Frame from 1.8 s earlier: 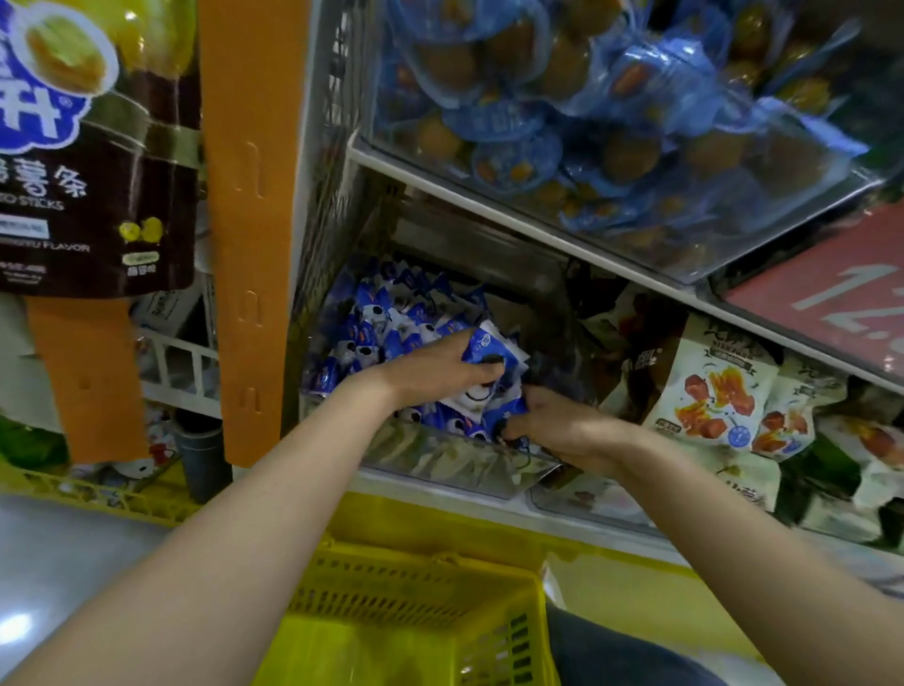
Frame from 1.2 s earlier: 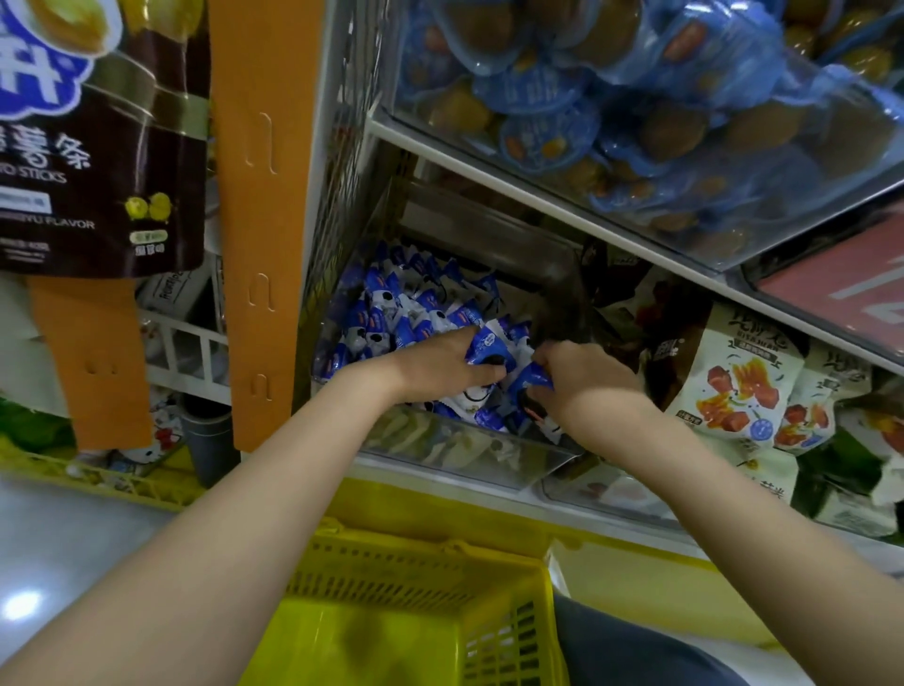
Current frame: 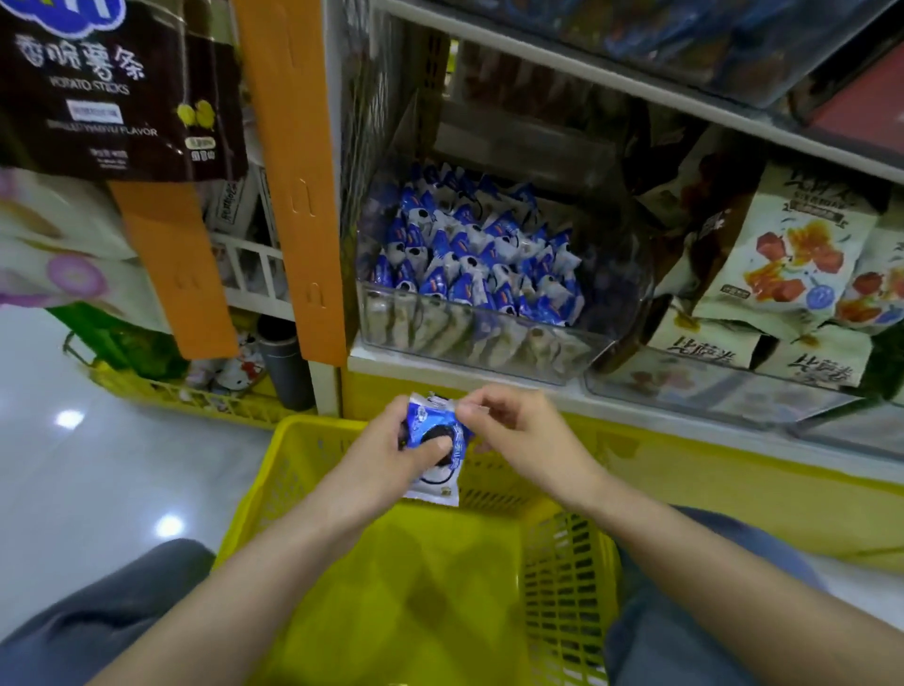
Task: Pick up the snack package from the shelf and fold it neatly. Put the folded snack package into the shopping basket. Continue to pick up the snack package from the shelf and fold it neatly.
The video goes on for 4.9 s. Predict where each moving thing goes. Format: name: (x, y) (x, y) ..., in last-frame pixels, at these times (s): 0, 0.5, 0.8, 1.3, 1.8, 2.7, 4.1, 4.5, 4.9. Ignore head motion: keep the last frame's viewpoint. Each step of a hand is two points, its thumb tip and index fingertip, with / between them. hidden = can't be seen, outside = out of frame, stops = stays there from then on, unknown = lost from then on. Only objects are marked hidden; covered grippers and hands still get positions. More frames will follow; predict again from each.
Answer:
blue and white cookie packet: (435, 450) (446, 509) (448, 487) (470, 505) (505, 556) (457, 588) stops
left hand: (450, 440)/(452, 419) (437, 454)/(440, 475) (434, 441)/(433, 455) (463, 473)/(455, 484) (498, 528)/(495, 515) (448, 594)/(437, 580) (399, 329)/(406, 288) (402, 337)/(410, 288) (431, 338)/(435, 298)
right hand: (454, 407)/(444, 417) (443, 467)/(450, 478) (456, 445)/(459, 460) (469, 463)/(471, 474) (510, 504)/(511, 519) (603, 517)/(593, 505) (411, 210)/(407, 198) (402, 198)/(396, 218) (496, 188)/(488, 193)

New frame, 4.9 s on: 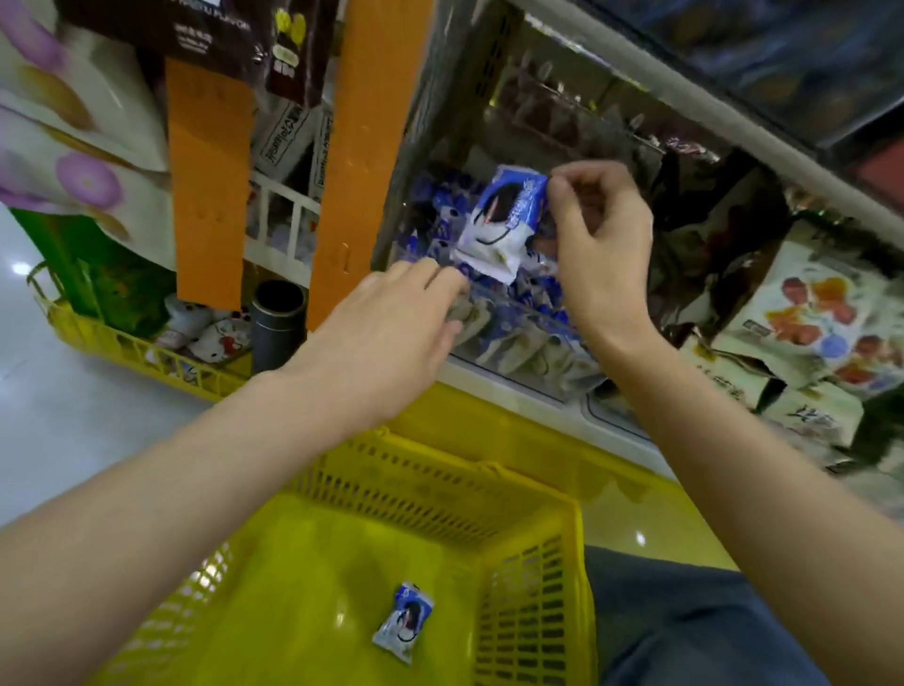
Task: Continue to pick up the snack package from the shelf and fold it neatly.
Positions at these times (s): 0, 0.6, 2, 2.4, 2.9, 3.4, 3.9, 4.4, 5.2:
blue and white cookie packet: (503, 222) (473, 508) (451, 601) (460, 597) (452, 524) (470, 541) (474, 551) (461, 562) (466, 522)
left hand: (466, 311)/(473, 275) (474, 495)/(482, 483) (450, 549)/(447, 572) (458, 535)/(460, 563) (452, 513)/(443, 513) (466, 551)/(451, 498) (456, 545)/(469, 527) (447, 521)/(447, 546) (465, 497)/(473, 503)
right hand: (558, 175)/(552, 177) (496, 453)/(490, 453) (452, 559)/(450, 548) (465, 546)/(466, 553) (462, 561)/(461, 557) (478, 527)/(455, 532) (467, 540)/(473, 529) (448, 558)/(467, 537) (441, 553)/(463, 492)

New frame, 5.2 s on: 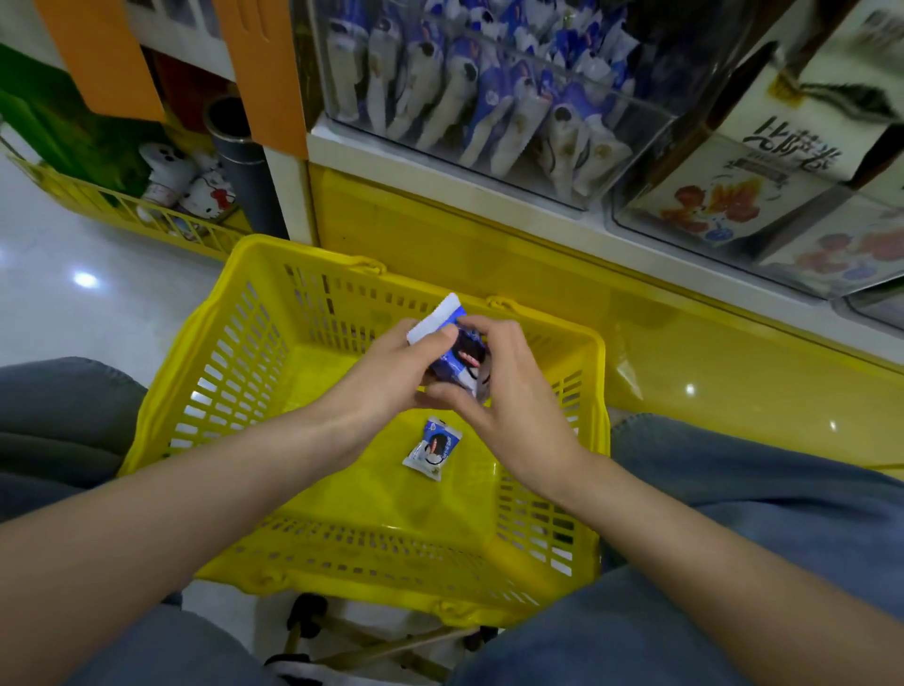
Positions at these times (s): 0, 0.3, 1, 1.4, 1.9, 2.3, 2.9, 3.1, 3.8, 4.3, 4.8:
blue and white cookie packet: (455, 349) (439, 320) outside outside hidden hidden hidden hidden hidden hidden hidden
blue and white cookie packet: hidden hidden hidden hidden hidden hidden outside outside (404, 264) (416, 321) (428, 252)
left hand: (452, 324)/(464, 331) (418, 291)/(434, 289) (398, 12)/outside (392, 53)/(406, 14) (382, 51)/(396, 11) (386, 56)/(397, 12) (406, 47)/outside (409, 41)/outside (432, 268)/(413, 230) (404, 245)/(406, 274) (407, 245)/(401, 242)
right hand: (424, 378)/(452, 319) (438, 325)/(440, 300) outside outside outside outside outside outside (427, 217)/(413, 232) (421, 271)/(425, 276) (462, 264)/(453, 264)

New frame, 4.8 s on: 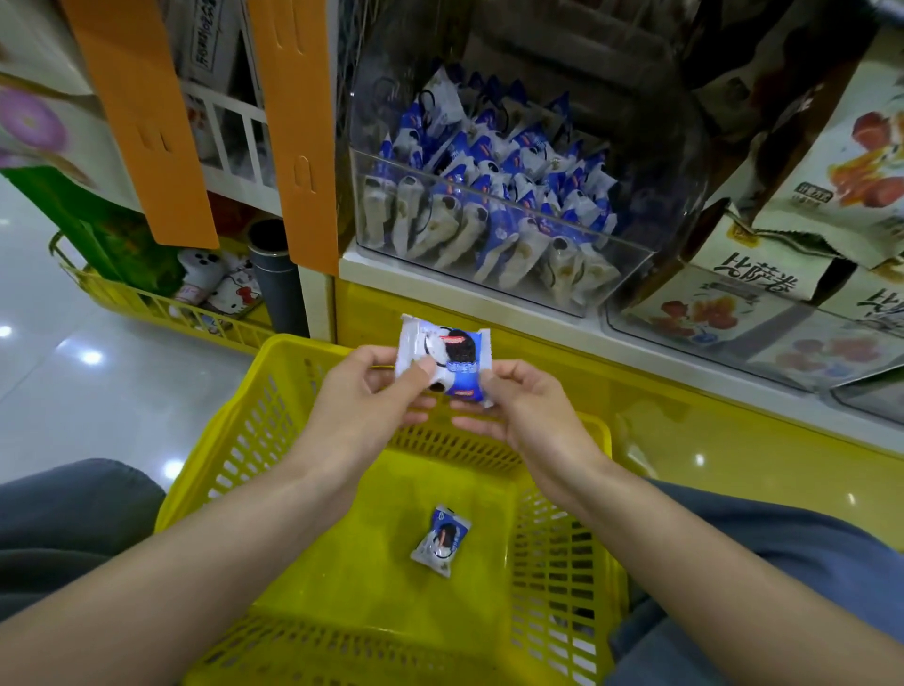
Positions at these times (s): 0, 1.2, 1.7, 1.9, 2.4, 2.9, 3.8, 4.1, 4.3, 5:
blue and white cookie packet: (445, 359) (454, 368) (453, 376) (462, 375) (465, 383) (457, 395) (453, 375) (452, 359) (462, 330) (378, 194)
left hand: (427, 355)/(422, 352) (418, 339)/(451, 386) (452, 373)/(451, 343) (464, 392)/(454, 343) (441, 373)/(456, 343) (448, 367)/(437, 364) (417, 335)/(452, 353) (418, 311)/(449, 338) (465, 338)/(460, 330) (377, 200)/(382, 182)
right hand: (475, 368)/(467, 368) (485, 366)/(484, 368) (474, 366)/(450, 366) (478, 366)/(469, 370) (451, 385)/(468, 364) (433, 407)/(457, 381) (461, 376)/(467, 350) (471, 369)/(464, 349) (475, 358)/(475, 335) (461, 126)/(468, 133)

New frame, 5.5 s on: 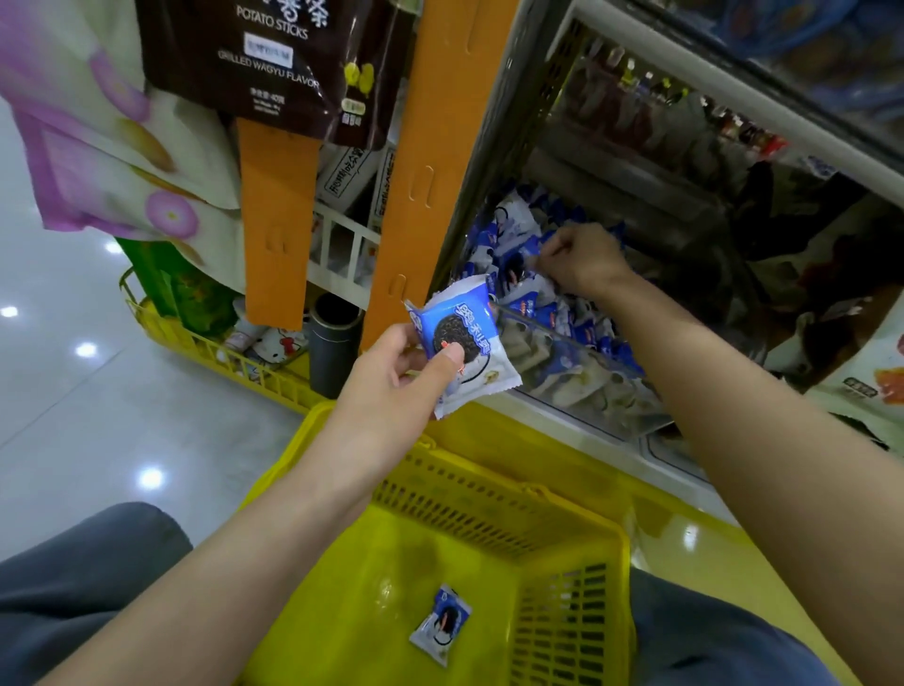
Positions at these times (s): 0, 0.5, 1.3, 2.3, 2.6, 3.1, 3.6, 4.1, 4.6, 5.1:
blue and white cookie packet: (463, 344) (462, 376) (562, 224) (508, 216) stops
blue and white cookie packet: (520, 266) (511, 368) (441, 390) (450, 377) (453, 378) (478, 424) (468, 499) (496, 486) (492, 503) (503, 528)
left hand: (455, 341)/(463, 335) (461, 337)/(511, 353) (458, 370)/(455, 344) (464, 354)/(454, 332) (467, 354)/(457, 330) (492, 412)/(488, 388) (485, 441)/(481, 454) (504, 483)/(488, 463) (493, 472)/(498, 457) (496, 471)/(505, 487)
right hand: (528, 257)/(538, 268) (530, 350)/(550, 366) (567, 220)/(571, 214) (506, 203)/(520, 205) (504, 201)/(521, 210) (547, 315)/(541, 304) (482, 453)/(481, 461) (520, 452)/(521, 462) (480, 528)/(499, 466) (512, 482)/(514, 481)

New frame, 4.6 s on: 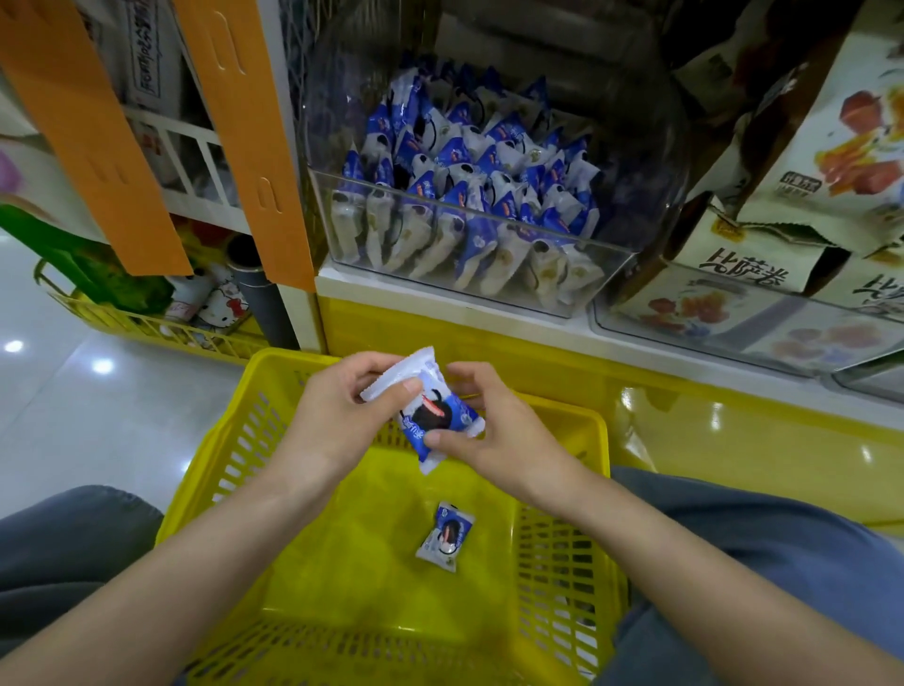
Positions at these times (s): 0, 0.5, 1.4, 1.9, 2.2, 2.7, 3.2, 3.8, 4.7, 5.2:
blue and white cookie packet: (427, 407) (433, 428) (433, 364) (442, 425) (440, 419) (437, 386) (424, 380) (455, 359) (442, 379) (430, 393)
left hand: (417, 375)/(421, 359) (420, 373)/(426, 386) (401, 344)/(401, 342) (430, 362)/(436, 378) (425, 361)/(430, 378) (438, 363)/(452, 361) (415, 344)/(429, 350) (457, 379)/(451, 353) (425, 377)/(420, 349) (418, 363)/(410, 375)
right hand: (419, 435)/(435, 371) (435, 381)/(434, 378) (465, 369)/(472, 357) (422, 391)/(423, 379) (419, 398)/(431, 383) (405, 416)/(421, 333) (427, 379)/(431, 362) (443, 353)/(439, 349) (423, 374)/(427, 351) (407, 395)/(417, 356)

